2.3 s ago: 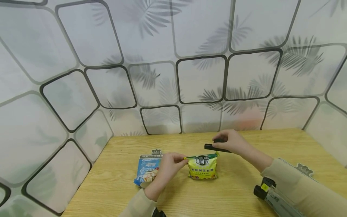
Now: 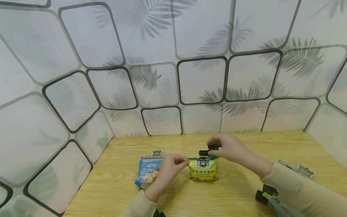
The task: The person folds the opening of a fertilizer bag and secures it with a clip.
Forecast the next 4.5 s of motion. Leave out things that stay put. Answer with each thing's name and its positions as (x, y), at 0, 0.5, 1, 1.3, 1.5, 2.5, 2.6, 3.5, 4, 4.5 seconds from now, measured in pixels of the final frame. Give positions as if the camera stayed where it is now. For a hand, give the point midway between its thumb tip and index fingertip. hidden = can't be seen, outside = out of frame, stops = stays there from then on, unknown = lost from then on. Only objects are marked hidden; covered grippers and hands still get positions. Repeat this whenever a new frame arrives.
black bag clip: (211, 151) (210, 153) (208, 153) (208, 153) (207, 153) (206, 155) (206, 155) (206, 155) stops
right hand: (207, 151) (206, 152) (205, 154) (205, 153) (205, 154) (205, 156) (205, 156) (204, 157) (201, 156) (200, 154)

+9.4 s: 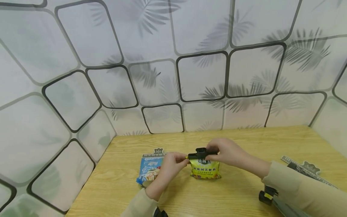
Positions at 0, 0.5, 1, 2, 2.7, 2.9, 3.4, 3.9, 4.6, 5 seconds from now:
right hand: (205, 157) (208, 156) (211, 157) (214, 161) (215, 161) (215, 161) (215, 162) (215, 162) (215, 158) (215, 155)

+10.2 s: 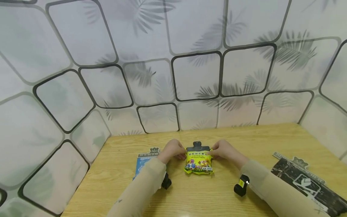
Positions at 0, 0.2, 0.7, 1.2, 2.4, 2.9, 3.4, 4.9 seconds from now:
left hand: (186, 153) (186, 154) (186, 154) (186, 153) (185, 154) (187, 152) (191, 152) (205, 153)
right hand: (210, 154) (210, 153) (210, 152) (209, 152) (214, 152) (216, 155) (221, 157) (232, 160)

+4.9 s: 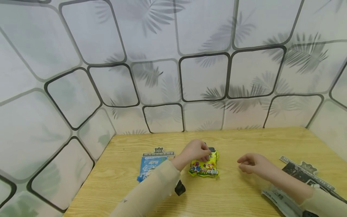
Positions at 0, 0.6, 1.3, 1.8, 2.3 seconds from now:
left hand: (211, 155) (218, 156) (225, 157) (231, 160) (235, 164)
right hand: (238, 163) (247, 163) (256, 166) (261, 169) (267, 170)

